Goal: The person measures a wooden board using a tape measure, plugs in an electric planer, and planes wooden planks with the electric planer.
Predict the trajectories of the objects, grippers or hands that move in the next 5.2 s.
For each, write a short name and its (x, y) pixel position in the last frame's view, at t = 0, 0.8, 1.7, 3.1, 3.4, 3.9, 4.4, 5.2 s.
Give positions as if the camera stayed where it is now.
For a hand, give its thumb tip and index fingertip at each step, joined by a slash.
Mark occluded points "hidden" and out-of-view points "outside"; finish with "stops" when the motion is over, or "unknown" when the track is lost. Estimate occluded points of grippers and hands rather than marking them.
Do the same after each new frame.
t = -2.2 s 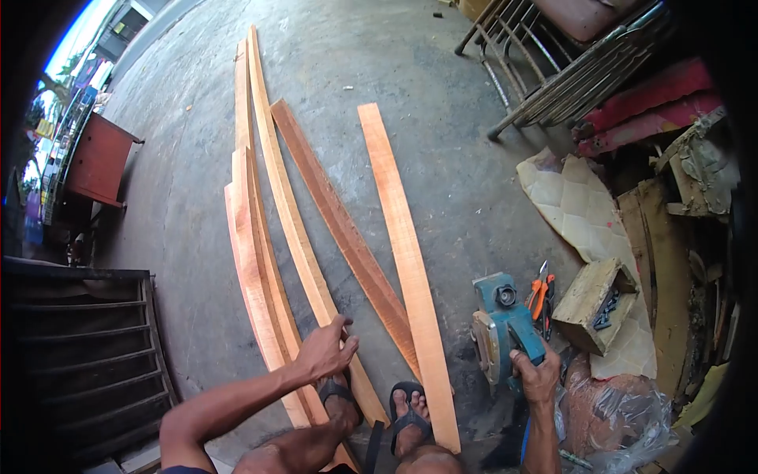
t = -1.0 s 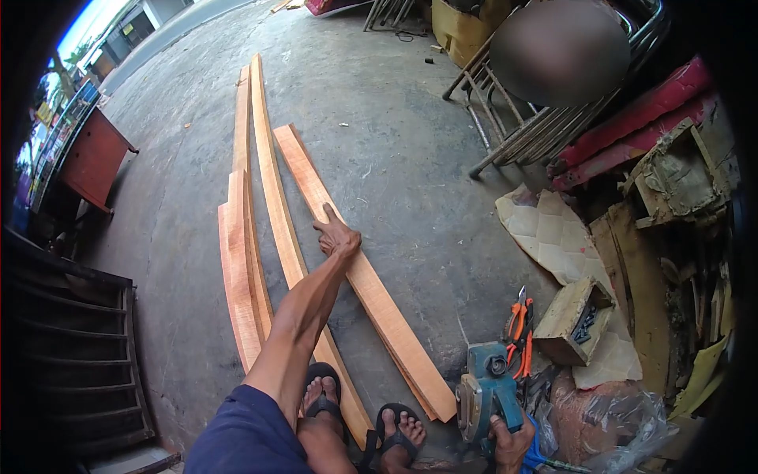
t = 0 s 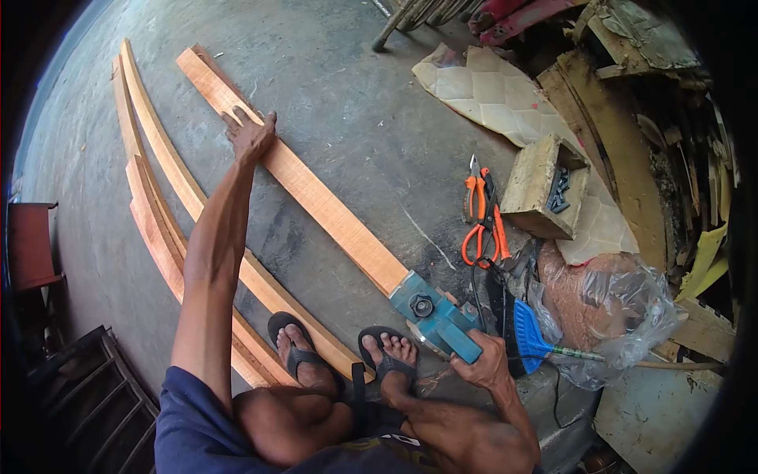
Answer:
teal electric planer: (434, 318) (332, 228) (436, 316) (350, 239) (357, 235) (381, 270) (416, 308) (334, 212)
short light wooden plank: (296, 178) (286, 157) (250, 168) (250, 168) (250, 168) (250, 168) (265, 160) (259, 148)
left hand: (274, 113)/(232, 109) (265, 120)/(243, 107) (421, 314)/(410, 289) (286, 170)/(287, 148) (346, 222)/(328, 200) (320, 207)/(318, 178) (287, 182)/(283, 152) (323, 200)/(303, 182)
right hand: (455, 354)/(466, 347) (349, 246)/(364, 240) (447, 348)/(459, 344) (365, 264)/(379, 260) (352, 262)/(373, 256) (394, 309)/(407, 289) (431, 345)/(442, 338) (324, 244)/(346, 231)

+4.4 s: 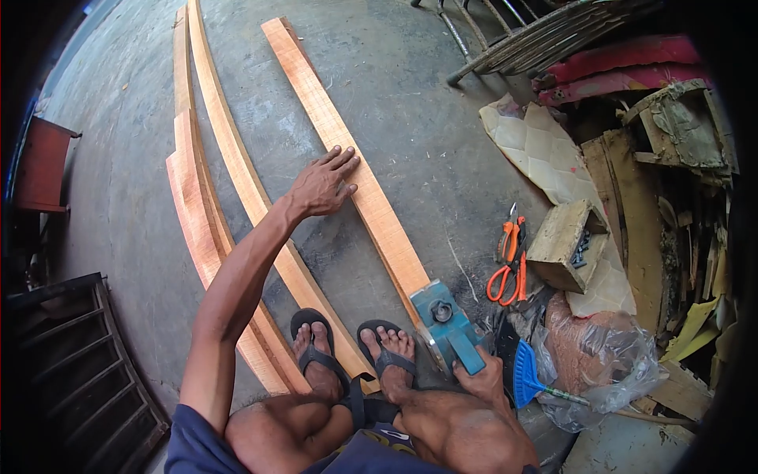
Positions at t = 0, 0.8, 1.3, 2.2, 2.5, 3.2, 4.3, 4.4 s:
teal electric planer: (448, 328) (403, 226) (401, 231) (442, 325) (401, 244) (448, 332) (425, 294) (439, 314)
short light wooden plank: (348, 160) (340, 146) (340, 146) (347, 158) stops
left hand: (353, 185)/(355, 156) (392, 213)/(374, 191) (381, 215)/(374, 192) (329, 187)/(350, 150) (314, 172)/(345, 143) (308, 169)/(338, 141) (398, 252)/(417, 230) (382, 211)/(392, 178)
right hand: (455, 364)/(466, 359) (392, 254)/(411, 247) (395, 251)/(411, 245) (451, 358)/(459, 354) (413, 264)/(422, 259) (458, 361)/(465, 354) (430, 329)/(446, 319) (443, 349)/(458, 340)

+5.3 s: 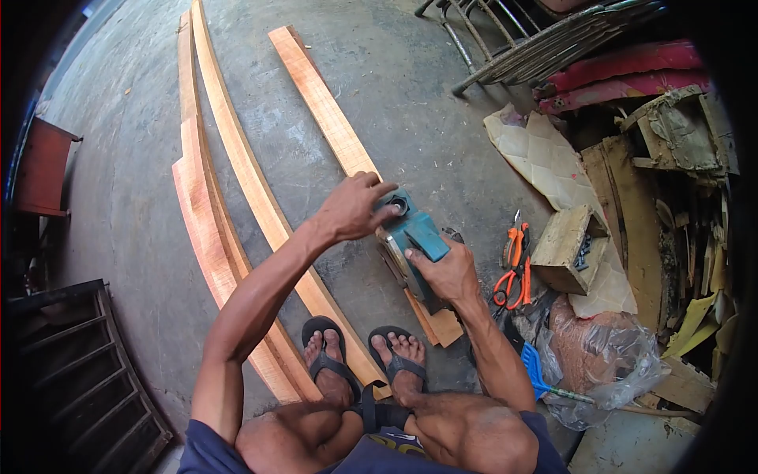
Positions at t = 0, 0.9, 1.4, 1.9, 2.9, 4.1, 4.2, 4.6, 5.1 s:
teal electric planer: (412, 239) (462, 345) (426, 281) (404, 228) (459, 349) (401, 224) (401, 223) (419, 267) (454, 331)
short light wooden plank: (354, 159) (360, 172) (359, 167) (349, 163) (363, 172) (349, 154) (349, 154) (349, 154) (354, 161)
left hand: (388, 201)/(385, 181) (344, 192)/(359, 165) (336, 184)/(356, 163) (391, 197)/(381, 179) (329, 169)/(352, 149) (387, 189)/(385, 176) (385, 190)/(385, 179) (373, 189)/(385, 169) (329, 171)/(346, 152)
right hand: (414, 254)/(426, 249) (472, 374)/(479, 367) (439, 304)/(446, 296) (411, 229)/(422, 227) (470, 377)/(477, 375) (404, 228)/(412, 224) (404, 228)/(412, 223) (433, 288)/(441, 280) (466, 361)/(473, 359)

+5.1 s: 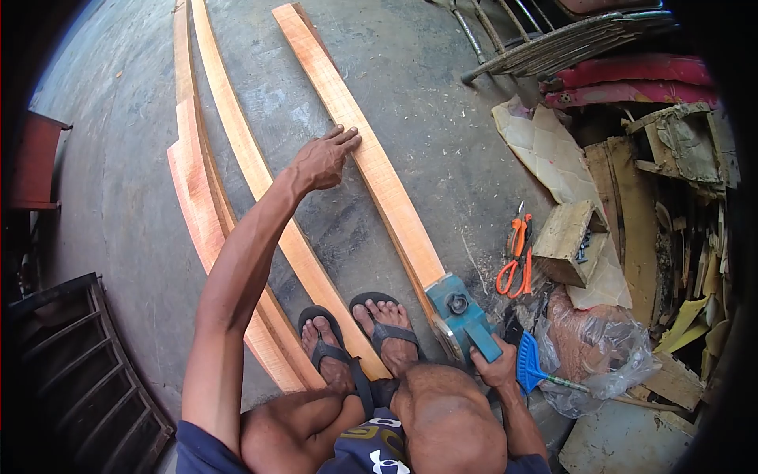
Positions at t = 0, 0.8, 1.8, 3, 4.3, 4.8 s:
teal electric planer: (462, 320) (375, 159) (388, 178) (438, 277) (379, 177) (356, 142)
short light wooden plank: (365, 147) (349, 127) (348, 126) (360, 141) (361, 128) (355, 118)
left hand: (338, 156)/(355, 136) (340, 118)/(341, 102) (364, 133)/(366, 119) (322, 143)/(343, 125) (370, 317)/(383, 304) (425, 320)/(417, 295)
right hand: (474, 350)/(480, 348) (378, 148)/(395, 160) (395, 173)/(408, 183) (454, 300)/(459, 298) (387, 171)/(397, 184) (363, 129)/(375, 146)

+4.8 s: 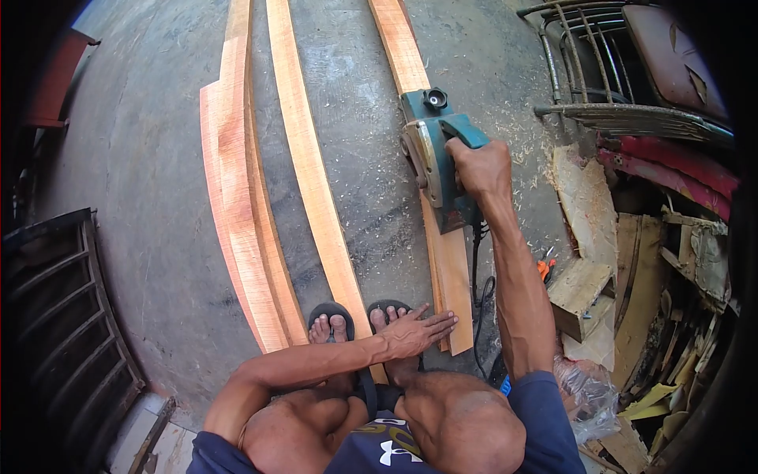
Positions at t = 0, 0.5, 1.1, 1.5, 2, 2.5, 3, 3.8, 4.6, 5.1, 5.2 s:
teal electric planer: (439, 154) (430, 126) (415, 83) (404, 62) (397, 45) (392, 32) (441, 47) (589, 328) (566, 356) (530, 335) (520, 323)
short light wooden plank: (420, 113) (422, 116) (417, 100) (417, 99) (414, 94) (415, 105) (416, 107) outside (359, 43) (346, 98) (344, 98)
left hand: (434, 335)/(433, 310) (434, 342)/(443, 317) (435, 338)/(447, 317) (434, 336)/(449, 318) (434, 242)/(451, 223) (427, 193)/(441, 175) (427, 182)/(431, 158) unknown
right hand: (453, 144)/(458, 166) (441, 109)/(447, 131) (420, 62)/(428, 81) (407, 36)/(415, 50) (398, 15)/(405, 28) (391, 4)/(398, 15) (451, 22)/(465, 47) (601, 341)/(596, 344) (567, 377)/(567, 369) (543, 356)/(546, 343) (533, 349)/(537, 337)

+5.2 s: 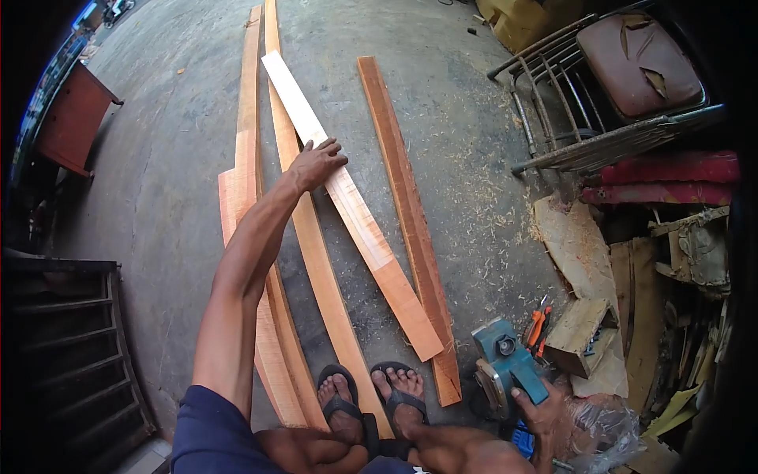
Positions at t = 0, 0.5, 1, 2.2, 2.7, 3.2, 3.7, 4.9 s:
teal electric planer: (507, 367) (482, 356) (457, 333) (460, 332) (422, 284) (362, 208) (329, 168) (563, 314)
short light wooden plank: (339, 187) (362, 195) (356, 184) (357, 188) (353, 181) (339, 182) (342, 172) (314, 119)
left hand: (328, 170)/(344, 163) (327, 161)/(353, 147) (308, 163)/(330, 131) (300, 154)/(326, 130) (302, 154)/(326, 128) (313, 214)/(310, 201) (411, 285)/(407, 284) (318, 116)/(311, 117)
right hand: (522, 389)/(527, 378) (490, 382)/(504, 380) (467, 359)/(480, 359) (467, 354)/(478, 351) (430, 302)/(441, 299) (364, 197)/(385, 211) (319, 141)/(338, 153) (578, 322)/(579, 325)

